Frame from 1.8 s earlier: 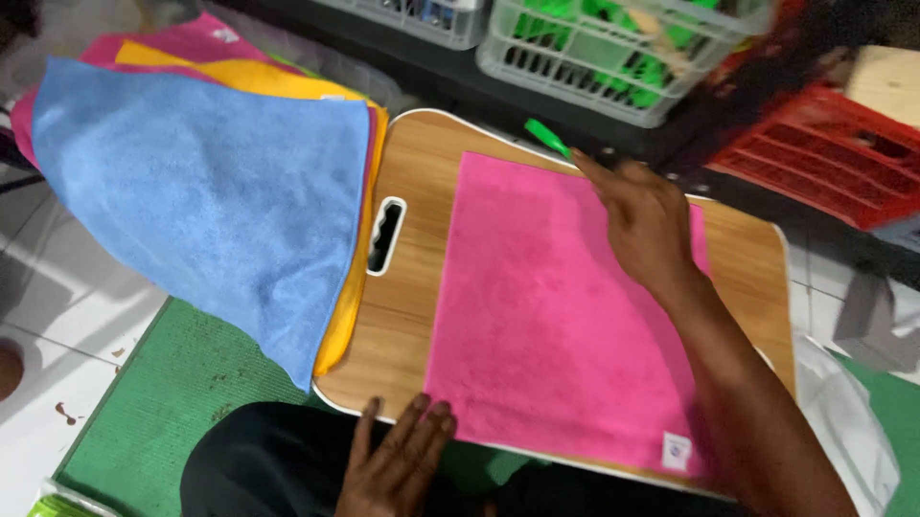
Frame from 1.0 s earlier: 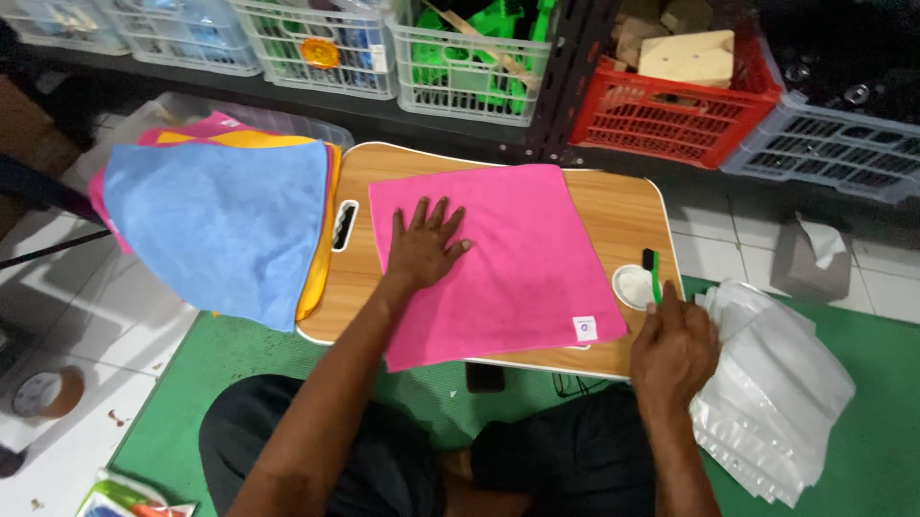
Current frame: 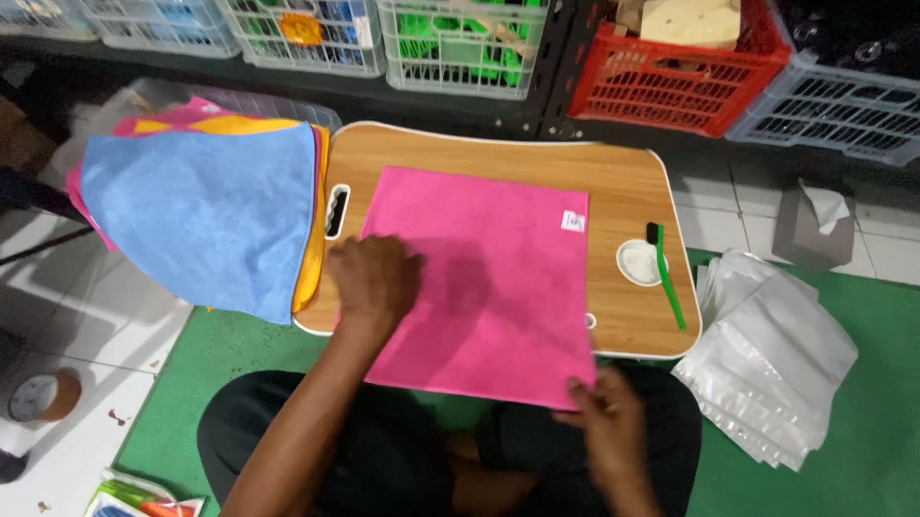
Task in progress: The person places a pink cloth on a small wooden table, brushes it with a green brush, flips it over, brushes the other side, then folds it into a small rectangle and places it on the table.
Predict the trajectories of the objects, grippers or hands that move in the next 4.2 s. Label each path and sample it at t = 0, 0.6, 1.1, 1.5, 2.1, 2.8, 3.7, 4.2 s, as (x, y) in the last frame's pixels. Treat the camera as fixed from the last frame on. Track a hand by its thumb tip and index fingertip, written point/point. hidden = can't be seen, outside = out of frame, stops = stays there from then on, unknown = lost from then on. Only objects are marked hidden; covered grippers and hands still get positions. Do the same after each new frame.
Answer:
pink cloth: (482, 283) (515, 297) (498, 272) (527, 272) (507, 262) (491, 285) (485, 262) (480, 277)
left hand: (412, 256)/(395, 269) (519, 194)/(525, 196) (459, 178)/(434, 120) (455, 272)/(464, 232) (435, 342)/(454, 318) (389, 365)/(396, 349) (378, 223)/(378, 217) (380, 231)/(375, 227)
right hand: (570, 382)/(575, 382) (670, 342)/(671, 326) (636, 263)/(634, 258) (684, 311)/(683, 298) (636, 380)/(629, 349) (626, 352)/(612, 346) (584, 213)/(579, 199) (578, 220)/(576, 215)

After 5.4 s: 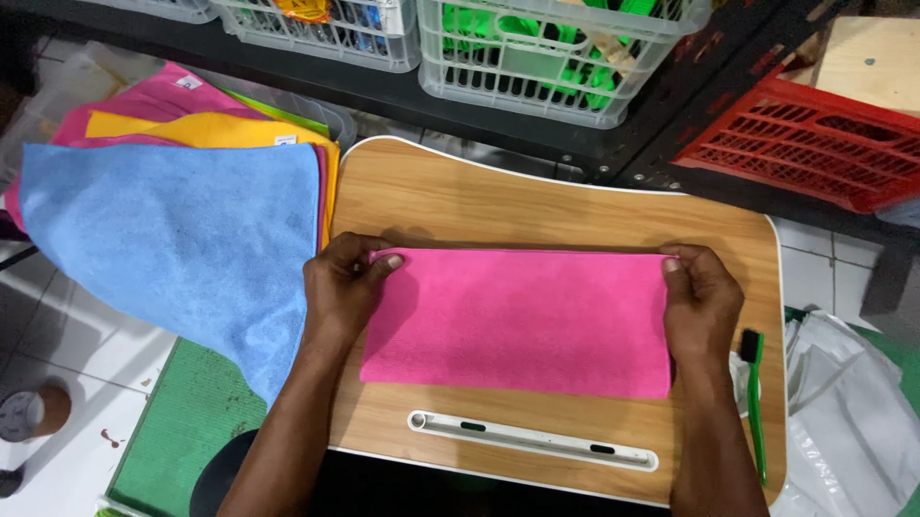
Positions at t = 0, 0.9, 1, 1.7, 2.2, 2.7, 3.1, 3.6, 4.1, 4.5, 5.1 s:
pink cloth: (520, 320) (530, 287) (532, 275) (522, 270) (522, 267) (532, 264) (542, 248) (536, 247) (543, 262) (538, 248) (551, 242)
left hand: (401, 259)/(392, 247) (484, 308)/(497, 275) (502, 320)/(504, 265) (503, 268)/(500, 217) (507, 264)/(468, 212) (492, 257)/(444, 207) (494, 239)/(480, 186) (528, 250)/(505, 193) (489, 257)/(458, 202) (420, 250)/(421, 214) (423, 254)/(423, 212)
right hand: (672, 262)/(664, 250) (583, 301)/(590, 252) (508, 316)/(525, 259) (540, 272)/(557, 223) (540, 271)/(566, 218) (573, 276)/(601, 218) (575, 255)/(609, 202) (545, 257)/(565, 206) (650, 261)/(681, 220) (645, 293)/(691, 287) (688, 279)/(707, 288)

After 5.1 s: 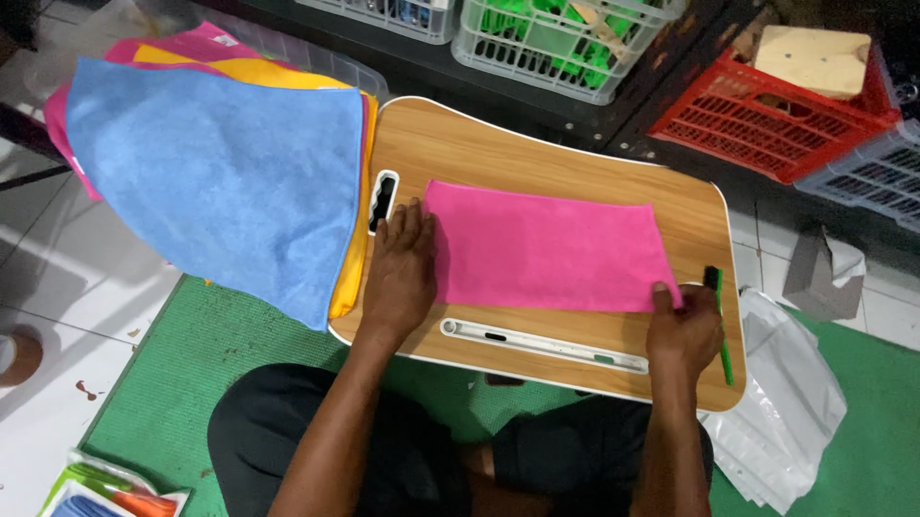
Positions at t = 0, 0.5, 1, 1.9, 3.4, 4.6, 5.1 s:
pink cloth: (546, 250) (485, 222) (483, 231) (490, 229) (495, 225) (490, 201) (493, 224)
left hand: (430, 255)/(432, 217) (417, 196)/(465, 207) (447, 233)/(445, 202) (457, 229)/(441, 185) (486, 221)/(479, 179) (499, 216)/(495, 170) (496, 216)/(489, 176)
right hand: (661, 287)/(677, 296) (492, 232)/(500, 221) (511, 288)/(524, 247) (547, 283)/(530, 240) (494, 217)/(514, 179) (499, 212)/(518, 175) (496, 226)/(520, 190)

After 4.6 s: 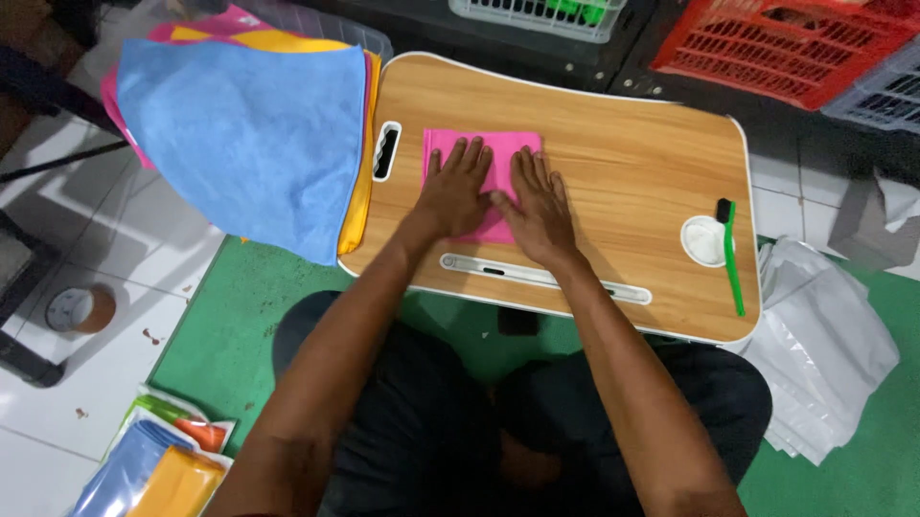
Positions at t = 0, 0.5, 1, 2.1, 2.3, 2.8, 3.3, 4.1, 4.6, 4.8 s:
pink cloth: (486, 184) (488, 207) (492, 223) (521, 236) (525, 234) (489, 232) (531, 237) (540, 228) (529, 239) (530, 245)
left hand: (496, 198)/(491, 153) (490, 198)/(484, 158) (486, 204)/(475, 168) (499, 240)/(507, 204) (509, 247)/(516, 213) (477, 197)/(474, 172) (495, 213)/(485, 184) (495, 223)/(480, 176) (472, 240)/(473, 209) (470, 239)/(472, 223)
right hand: (491, 193)/(512, 156) (490, 208)/(515, 171) (493, 211)/(524, 168) (567, 238)/(583, 238) (549, 256)/(578, 240) (513, 271)/(485, 251) (581, 258)/(608, 246) (573, 213)/(578, 185) (566, 247)/(563, 230) (572, 247)/(568, 234)

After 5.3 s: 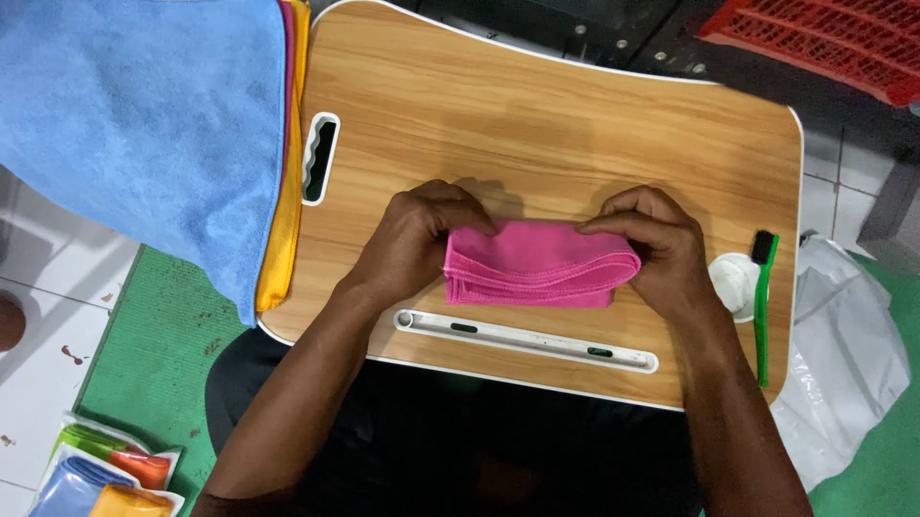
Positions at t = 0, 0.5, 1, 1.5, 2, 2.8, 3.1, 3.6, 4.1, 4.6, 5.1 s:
pink cloth: (536, 263) (541, 274) (541, 273) (535, 268) (532, 266) (532, 235) (541, 230) (540, 223) (513, 226) stops
left hand: (488, 244)/(496, 241) (494, 252)/(499, 252) (472, 242)/(505, 228) (483, 240)/(512, 226) (492, 247)/(525, 216) (455, 226)/(421, 146) (508, 232)/(522, 177) (512, 238)/(532, 193) (499, 225)/(503, 158) (503, 242)/(486, 143) (493, 246)/(469, 126)
right hand: (587, 244)/(582, 226) (592, 273)/(566, 259) (602, 321)/(579, 245) (618, 278)/(583, 252) (605, 292)/(578, 264) (596, 216)/(640, 188) (583, 265)/(622, 270) (569, 270)/(606, 238) (532, 281)/(502, 244) (557, 281)/(553, 235) (537, 277)/(541, 223)

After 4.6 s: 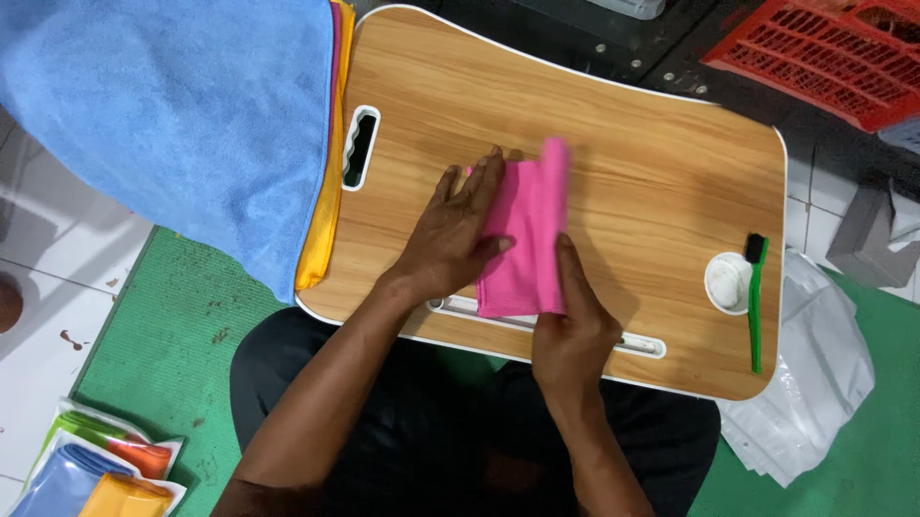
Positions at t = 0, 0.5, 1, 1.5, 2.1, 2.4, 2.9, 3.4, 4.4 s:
pink cloth: (523, 234) (520, 231) (518, 232) (515, 225) (512, 230) (508, 230) (508, 231) (503, 232) (514, 207)
left hand: (512, 248)/(501, 154) (502, 252)/(486, 137) (486, 221)/(471, 122) (512, 186)/(444, 94) (478, 203)/(470, 122) (473, 197)/(483, 133) (494, 206)/(527, 160) (506, 196)/(519, 162) (538, 165)/(519, 119)
right hand: (564, 286)/(564, 242) (547, 281)/(554, 231) (549, 286)/(535, 231) (561, 307)/(522, 232) (535, 290)/(510, 238) (511, 308)/(499, 246) (489, 293)/(515, 217) (435, 328)/(502, 226) (514, 245)/(547, 241)

